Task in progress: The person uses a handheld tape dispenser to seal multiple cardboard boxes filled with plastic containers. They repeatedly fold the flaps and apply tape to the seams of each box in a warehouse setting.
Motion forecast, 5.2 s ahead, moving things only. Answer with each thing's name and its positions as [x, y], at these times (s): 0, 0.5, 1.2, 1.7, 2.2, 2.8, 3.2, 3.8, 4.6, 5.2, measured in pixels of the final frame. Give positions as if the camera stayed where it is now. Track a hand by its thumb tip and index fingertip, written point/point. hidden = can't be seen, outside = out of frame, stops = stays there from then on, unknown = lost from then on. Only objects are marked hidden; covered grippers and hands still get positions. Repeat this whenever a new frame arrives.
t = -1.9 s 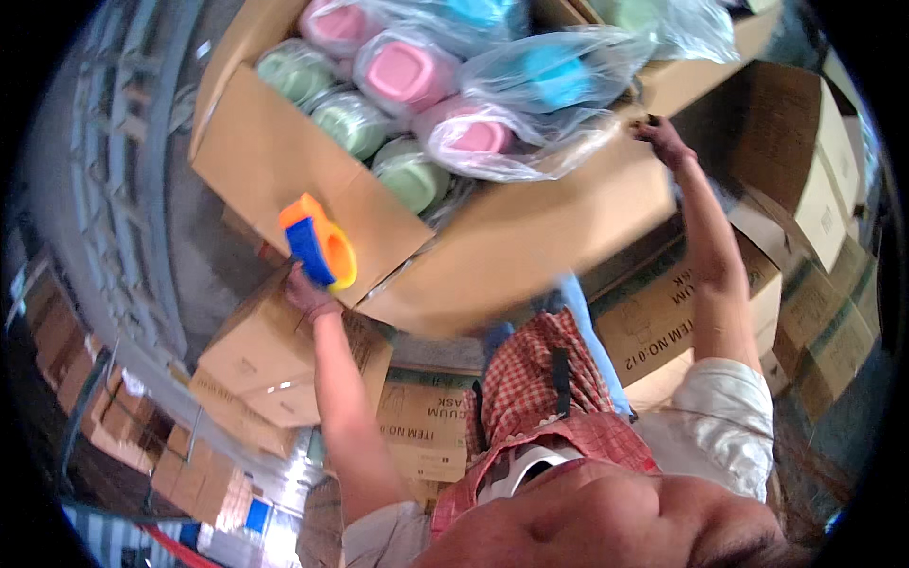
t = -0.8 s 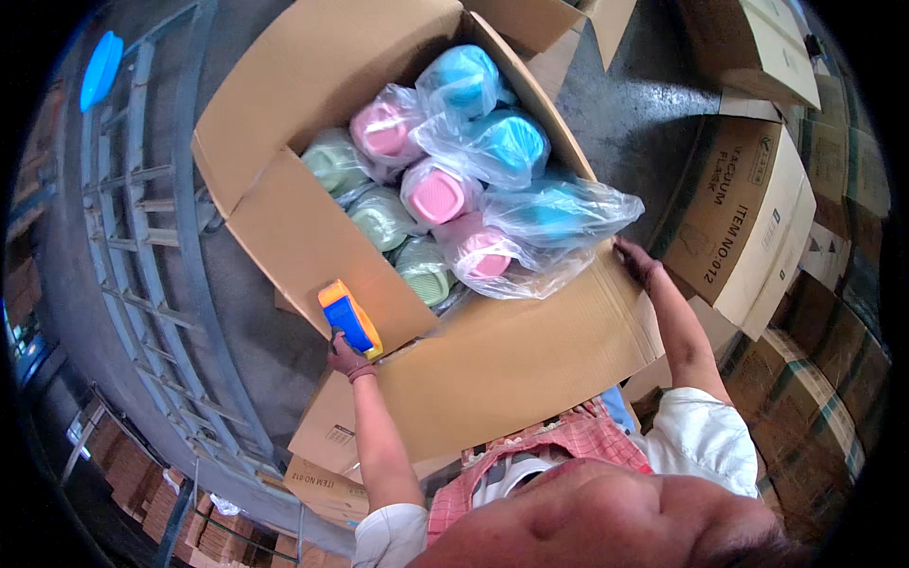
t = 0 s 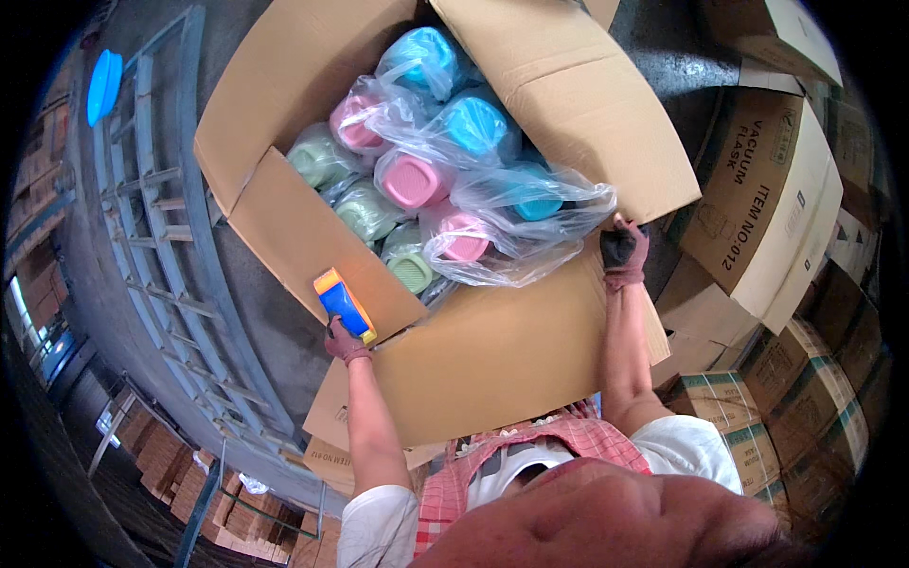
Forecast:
blue and orange tape dispenser: [344, 307] [346, 304] [267, 328] [354, 269] [352, 283] [341, 237] [354, 220] [437, 146] [246, 368] [290, 296]
cardboard box of plastic containers: [433, 213] [416, 229] [384, 175] [334, 201] [350, 219] [350, 218] [356, 204] [381, 200] [412, 199] [402, 204]
left hand: [336, 317]/[340, 316] [334, 316]/[337, 314] [247, 364]/[257, 318] [350, 290]/[342, 290] [340, 301]/[337, 300] [326, 258]/[325, 251] [340, 239]/[333, 230] [437, 159]/[411, 142] [249, 387]/[231, 374] [285, 297]/[284, 301]
right hand: [619, 216]/[623, 214] [541, 270]/[541, 249] [526, 151]/[514, 160] outside [405, 92]/[385, 69] [379, 146]/[377, 140] [388, 162]/[392, 170] [513, 110]/[517, 119] [283, 128]/[285, 110] [280, 129]/[280, 109]

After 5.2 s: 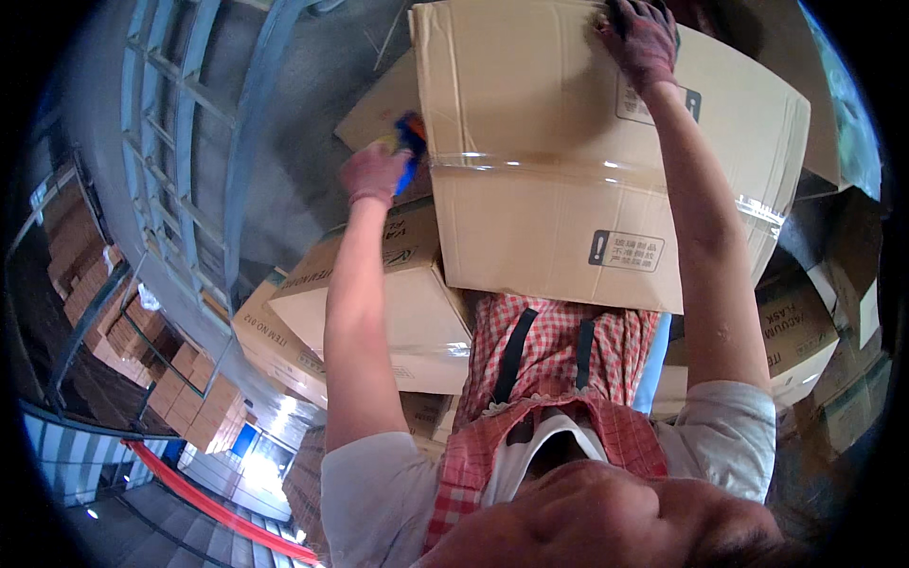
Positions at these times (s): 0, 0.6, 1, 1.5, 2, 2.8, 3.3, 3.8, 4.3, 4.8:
blue and orange tape dispenser: [406, 149] [425, 143] [382, 116] [493, 132] [634, 125] [628, 132] [801, 52] [783, 42] hidden outside
cardboard box of plastic containers: [604, 163] [577, 157] [541, 116] [550, 115] [509, 117] stops
cardboard box of plastic containers: [831, 106] [831, 106] [831, 106] [831, 106] [831, 106] hidden hidden [789, 38] hidden hidden
left hand: [403, 148]/[389, 148] [403, 149]/[401, 145] [375, 111]/[371, 117] [473, 143]/[471, 133] [624, 127]/[617, 133] [622, 126]/[606, 127] [797, 49]/[787, 51] [781, 35]/[773, 32] unknown
right hand: [615, 18]/[630, 3] [641, 135]/[628, 128] [742, 220]/[736, 227] [666, 261]/[666, 263] [734, 115]/[731, 116] [818, 110]/[809, 102] [807, 166]/[801, 169] [811, 202]/[798, 188] unknown

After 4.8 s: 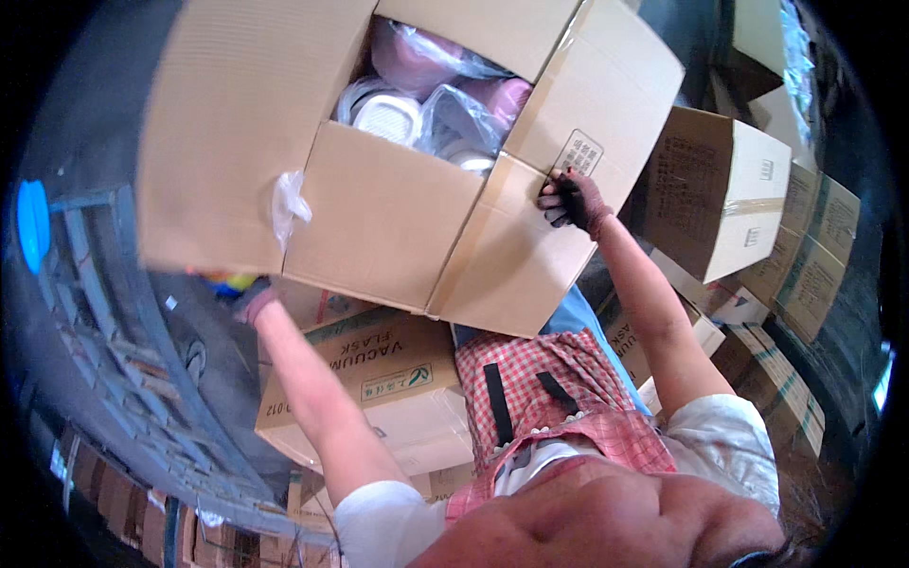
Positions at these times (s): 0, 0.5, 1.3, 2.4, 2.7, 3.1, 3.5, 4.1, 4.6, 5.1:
blue and orange tape dispenser: [230, 283] [362, 225] [456, 222] [392, 360] [386, 420] [394, 311] [428, 322] [480, 393] [511, 249] [603, 140]
cardboard box of plastic containers: [426, 156] [491, 152] [479, 156] [486, 161] [519, 149] [529, 146] [498, 146] [433, 131] [368, 100] [368, 100]
taped cardboard box: [717, 192] [717, 192] [717, 192] [717, 192] [717, 192] [717, 192] [717, 192] [717, 192] [727, 199] [735, 198]
left hand: [219, 286]/[220, 262] [330, 248]/[341, 241] [463, 250]/[430, 240] [393, 384]/[370, 378] [394, 437]/[372, 438] [410, 318]/[394, 322] [410, 316]/[401, 321] [470, 385]/[463, 400] [513, 255]/[475, 258] [623, 141]/[581, 134]
right hand: [572, 163]/[553, 178] [556, 166]/[548, 186] [453, 148]/[456, 160] outside/[586, 0] outside [468, 187]/[444, 151] [466, 212]/[435, 171] [661, 67]/[658, 53] [715, 244]/[709, 250] [760, 184]/[752, 194]

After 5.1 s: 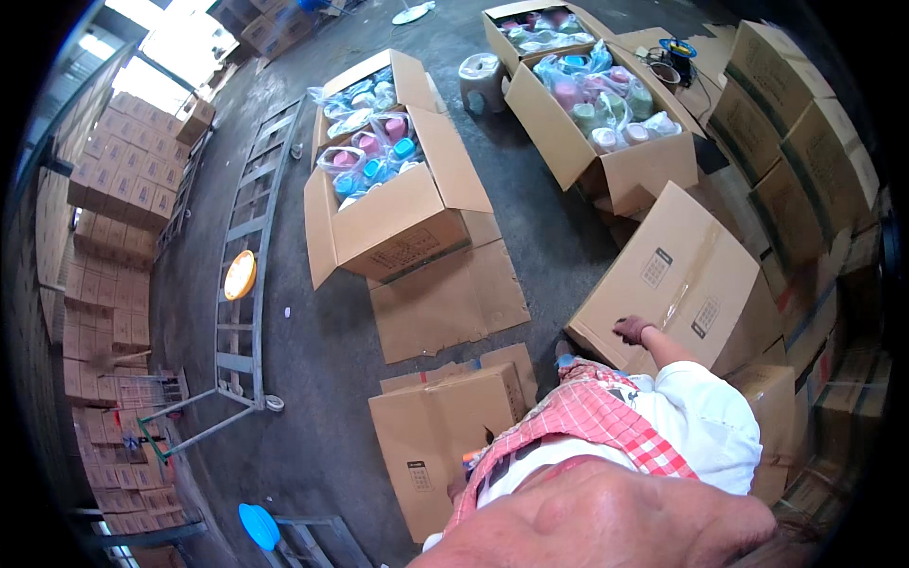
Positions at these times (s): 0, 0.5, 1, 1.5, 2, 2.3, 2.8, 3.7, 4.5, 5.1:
blue and orange tape dispenser: [472, 460] [456, 407] [379, 344] [391, 355] [381, 306] [366, 284] [371, 283] [367, 286] [353, 249] [386, 256]
cardboard box of plastic containers: [391, 192] [391, 192] [391, 192] [389, 188] [394, 210] [397, 220] [418, 240] [410, 229] [392, 228] [389, 221]
left hand: [474, 458]/[467, 462] [450, 406]/[444, 419] [372, 341]/[375, 350] [384, 355]/[383, 358] [375, 312]/[375, 314] [360, 293]/[360, 293] [362, 290]/[365, 292] [356, 290]/[360, 290] [342, 256]/[343, 258] [377, 258]/[380, 269]
right hand: [613, 329]/[620, 337] [579, 272]/[584, 282] [480, 200]/[493, 205] [440, 173]/[457, 173] [444, 167]/[458, 171] [451, 225]/[465, 233] [525, 210]/[530, 220] [523, 200]/[523, 203] [449, 178]/[447, 184] [413, 140]/[414, 137]

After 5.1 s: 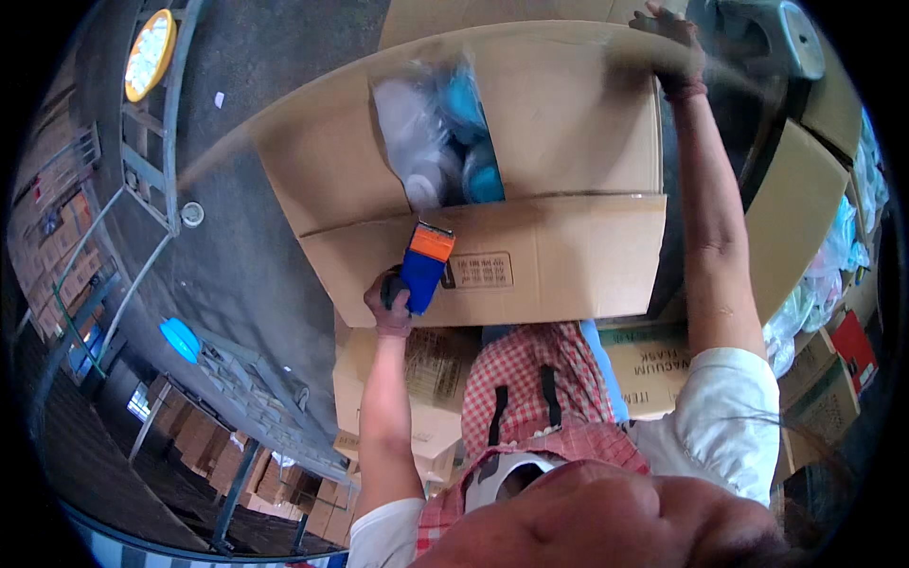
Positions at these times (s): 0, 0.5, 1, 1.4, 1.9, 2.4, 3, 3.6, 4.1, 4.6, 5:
blue and orange tape dispenser: [425, 266] [437, 247] [483, 231] [578, 222] [624, 222] [496, 263] [302, 265] [267, 283] [346, 223] [327, 315] [351, 348]
cardboard box of plastic containers: [469, 177] [481, 201] [503, 192] [543, 186] [526, 173] [517, 200] [491, 234] [503, 222] [514, 220] [504, 199] [452, 157]
left hand: [407, 286]/[401, 276] [412, 266]/[411, 260] [462, 250]/[448, 226] [556, 233]/[543, 206] [616, 227]/[598, 202] [484, 292]/[476, 248] [302, 279]/[285, 265] [266, 303]/[248, 288] [367, 228]/[357, 226] [325, 312]/[314, 318] [346, 348]/[331, 351]
right hand: [658, 27]/[662, 20] [625, 154]/[634, 114] [543, 193]/[528, 194] [682, 208]/[674, 210] [643, 181]/[647, 181] [708, 247]/[718, 237] [480, 266]/[476, 248] [448, 302]/[445, 296] [441, 275]/[440, 270] [567, 174]/[547, 175] [729, 308]/[721, 310]

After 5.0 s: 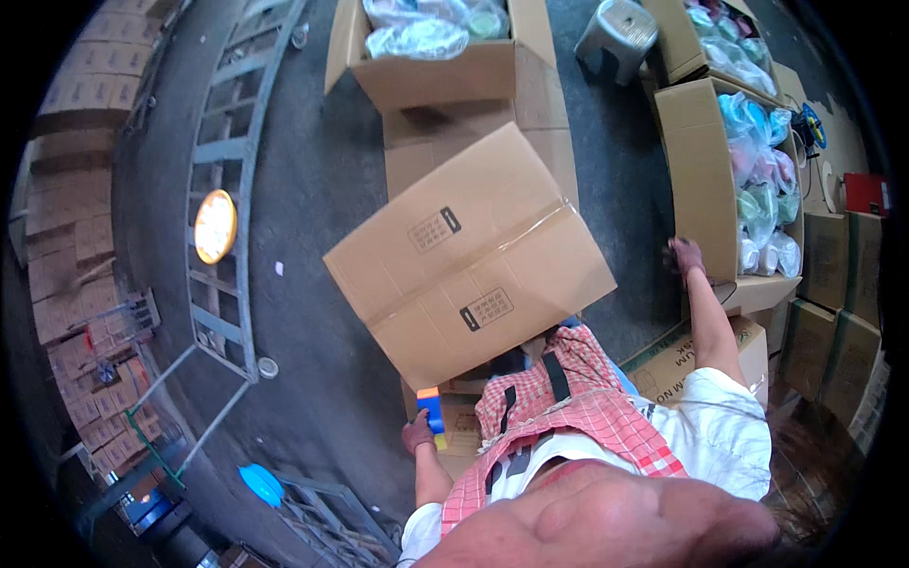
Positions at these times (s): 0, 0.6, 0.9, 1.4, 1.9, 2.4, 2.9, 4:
blue and orange tape dispenser: [430, 413] [463, 370] [534, 311] [556, 277] [524, 162] [533, 158] [445, 37] [333, 130]
cardboard box of plastic containers: [438, 43] [438, 43] [438, 43] [438, 43] [438, 43] [452, 50] [446, 1] [420, 26]
left hand: [426, 410]/[415, 424] [466, 363]/[446, 368] [530, 309]/[509, 310] [549, 263]/[532, 282] [514, 172]/[513, 179] [519, 165]/[520, 170] [444, 34]/[442, 45] [333, 125]/[338, 128]
right hand: [671, 238]/[670, 245] [680, 304]/[678, 306] [740, 254]/[737, 258] [682, 118]/[681, 124] [537, 96]/[539, 101] [512, 80]/[516, 88] [555, 7]/[552, 19] outside

